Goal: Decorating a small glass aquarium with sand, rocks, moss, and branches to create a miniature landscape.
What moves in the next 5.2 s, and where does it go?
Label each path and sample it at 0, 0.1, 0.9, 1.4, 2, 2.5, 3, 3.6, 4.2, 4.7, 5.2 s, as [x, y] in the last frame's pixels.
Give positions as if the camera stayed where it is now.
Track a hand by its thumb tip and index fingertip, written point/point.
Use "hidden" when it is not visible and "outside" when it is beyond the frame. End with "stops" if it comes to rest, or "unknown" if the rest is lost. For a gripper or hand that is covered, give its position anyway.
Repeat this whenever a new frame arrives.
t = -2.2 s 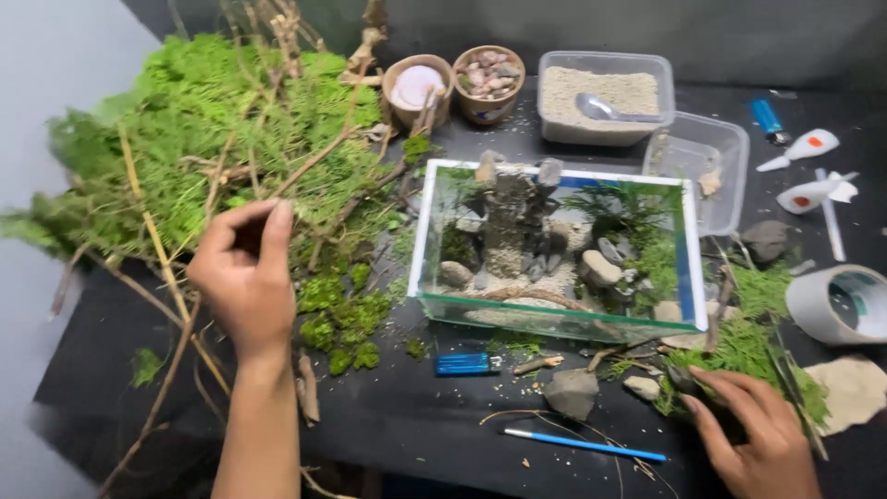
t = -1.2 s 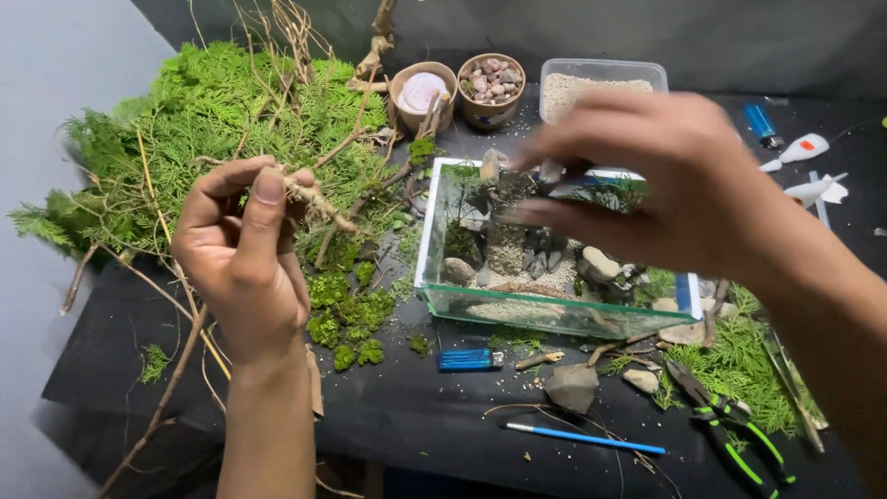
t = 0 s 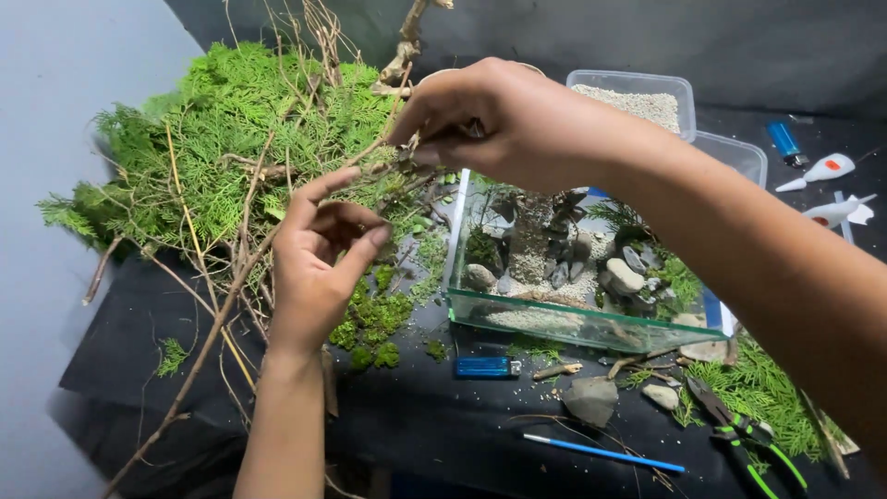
small gnarled root piece: [410, 155] [412, 151] [451, 152] [656, 225] [677, 223] [655, 215] [635, 233] hidden hidden hidden [583, 259]
left hand: [385, 233]/[358, 176] [384, 231]/[360, 181] [409, 198]/[411, 161] [608, 235]/[605, 177] [662, 241]/[657, 227] [647, 232]/[660, 226] [578, 202]/[585, 167] [504, 211]/[508, 192] [491, 212]/[490, 188] [483, 220]/[482, 194] [470, 231]/[472, 208]
right hand: [414, 161]/[390, 145] [421, 154]/[397, 141] [493, 181]/[452, 111] [676, 273]/[653, 168] [663, 264]/[664, 194] [672, 222]/[659, 194] [635, 237]/[625, 218] [629, 253]/[624, 256] [610, 243]/[621, 261] [624, 245]/[606, 244] [631, 263]/[606, 258]

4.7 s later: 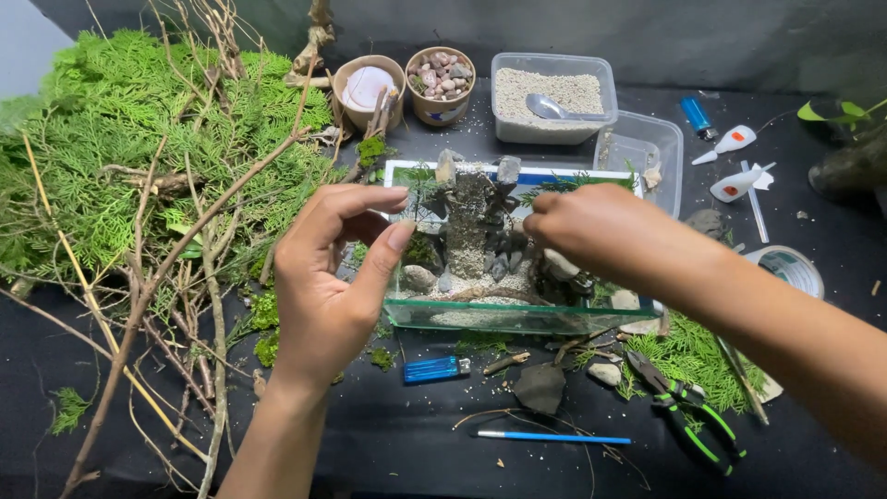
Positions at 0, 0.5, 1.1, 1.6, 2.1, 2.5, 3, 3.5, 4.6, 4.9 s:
small gnarled root piece: hidden [522, 250] [518, 260] [519, 254] [520, 249] [551, 227] hidden hidden [529, 234] [521, 236]
left hand: [406, 226]/[402, 198] [393, 239]/[393, 212] [388, 238]/[388, 214] [394, 240]/[394, 214] [396, 240]/[396, 217] [375, 241]/[372, 218] [376, 243]/[376, 220] stops
right hand: [560, 232]/[544, 231] [567, 250]/[544, 247] [547, 256]/[555, 270] [560, 245]/[557, 262] [559, 242]/[535, 249] [589, 220]/[599, 237] [540, 276]/[574, 283] [541, 277]/[569, 275] [579, 231]/[586, 236] [544, 257]/[557, 261]

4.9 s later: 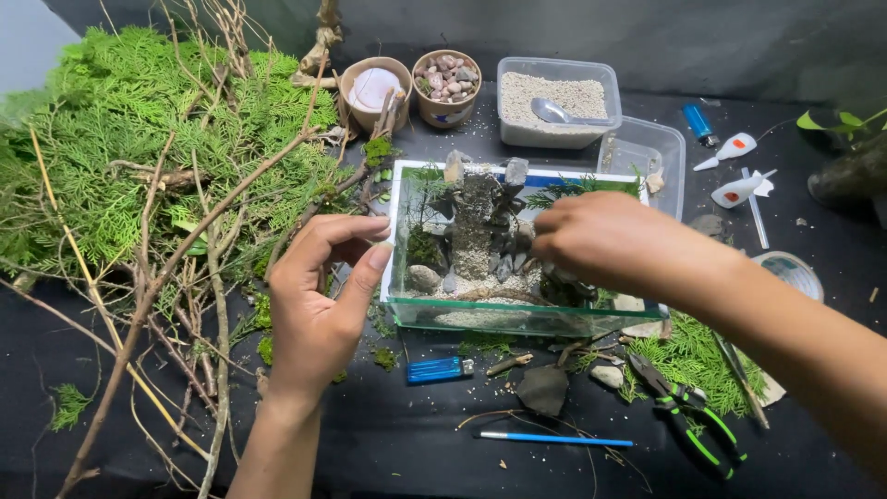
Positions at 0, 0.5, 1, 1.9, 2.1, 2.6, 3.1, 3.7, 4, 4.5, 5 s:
small gnarled root piece: [525, 238] hidden hidden [489, 241] [486, 236] [474, 233] [481, 221] [493, 216] [485, 222] [458, 236] hidden
left hand: [383, 247]/[387, 225] [381, 246]/[384, 226] [387, 247]/[388, 228] [487, 261]/[483, 248] [477, 256]/[479, 250] [443, 246]/[453, 223] [466, 257]/[452, 189] [484, 245]/[477, 220] [468, 254]/[466, 246] [423, 229]/[423, 217] [433, 234]/[427, 222]
right hand: [548, 260]/[561, 264] [524, 281]/[533, 274] [525, 275]/[531, 275] [500, 227]/[505, 226] [500, 223]/[496, 202] [497, 228]/[485, 212] [517, 236]/[523, 228] [542, 198]/[518, 192] [508, 234]/[479, 198] [481, 238]/[470, 242] [461, 237]/[463, 247]

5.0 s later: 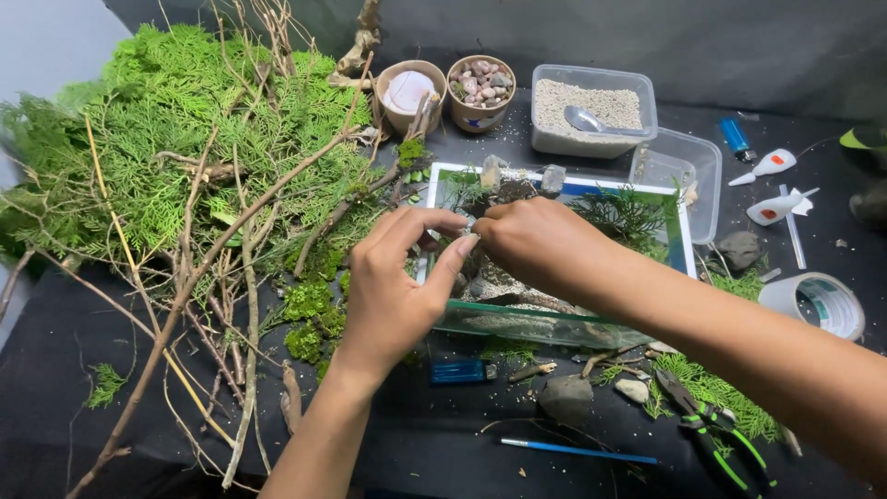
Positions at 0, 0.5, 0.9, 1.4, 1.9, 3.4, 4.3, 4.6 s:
small gnarled root piece: hidden hidden hidden [504, 209] [478, 242] hidden hidden hidden
left hand: [471, 236]/[466, 224] [472, 239]/[470, 227] [473, 241]/[471, 226] [440, 225]/[446, 215] [439, 224]/[442, 211] [451, 229]/[452, 211] stops
right hand: [492, 241]/[493, 250] [494, 236]/[489, 247] [491, 240]/[486, 251] [520, 198]/[522, 205] [513, 232]/[509, 241] [488, 240]/[483, 244] [489, 240]/[488, 250] [483, 241]/[481, 254]

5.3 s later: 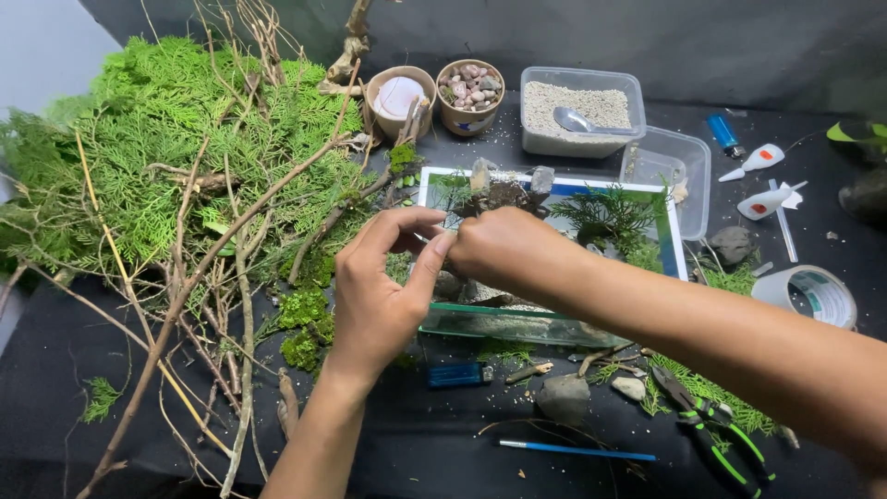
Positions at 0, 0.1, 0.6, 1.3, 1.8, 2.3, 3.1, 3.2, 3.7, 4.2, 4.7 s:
forked branch with moss tufts: [378, 182] [378, 182] [378, 182] [378, 182] [378, 182] [378, 182] [378, 182] [378, 182] [390, 182] [427, 142] outside
left hand: [446, 235]/[443, 216] [444, 235]/[442, 217] [454, 260]/[480, 234] [492, 272]/[463, 282] [486, 273]/[459, 284] [363, 206]/[372, 208] [341, 226]/[335, 197] [339, 224]/[334, 198] [339, 217]/[336, 199] [346, 186]/[352, 165] [405, 74]/[398, 39]
right hand: [476, 242]/[474, 258] [483, 241]/[481, 253] [585, 246]/[566, 217] [725, 373]/[726, 343] [710, 379]/[712, 359] [725, 382]/[719, 373] [678, 389]/[685, 367] [676, 391]/[683, 368] [652, 399]/[656, 375] [653, 411]/[653, 387] [796, 320]/[811, 297]

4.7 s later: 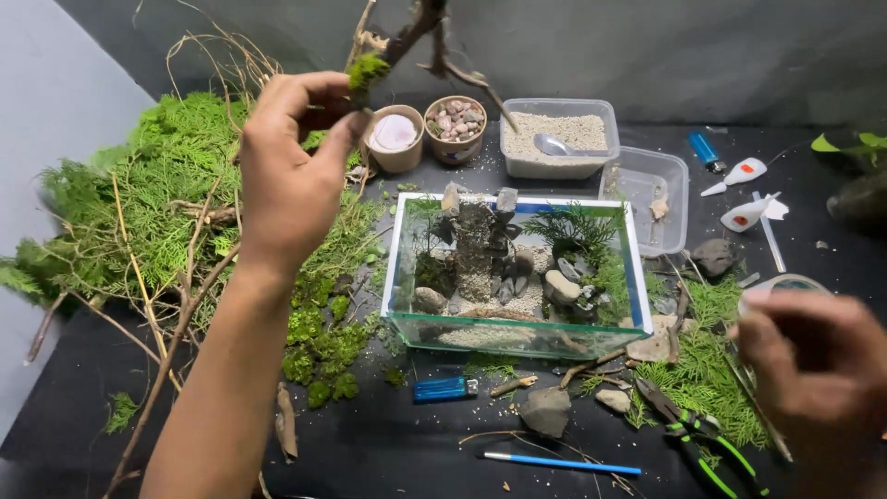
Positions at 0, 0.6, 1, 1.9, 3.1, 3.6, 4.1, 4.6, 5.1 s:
forked branch with moss tufts: [409, 35] [564, 132] [557, 176] [547, 255] [538, 252] stops
left hand: [360, 116]/[353, 89] [485, 191]/[492, 165] [486, 216]/[492, 191] [469, 278]/[473, 261] [447, 267]/[465, 267] [450, 260]/[465, 264] [445, 265]/[465, 265] [474, 262]/[459, 251] [364, 243]/[352, 229]

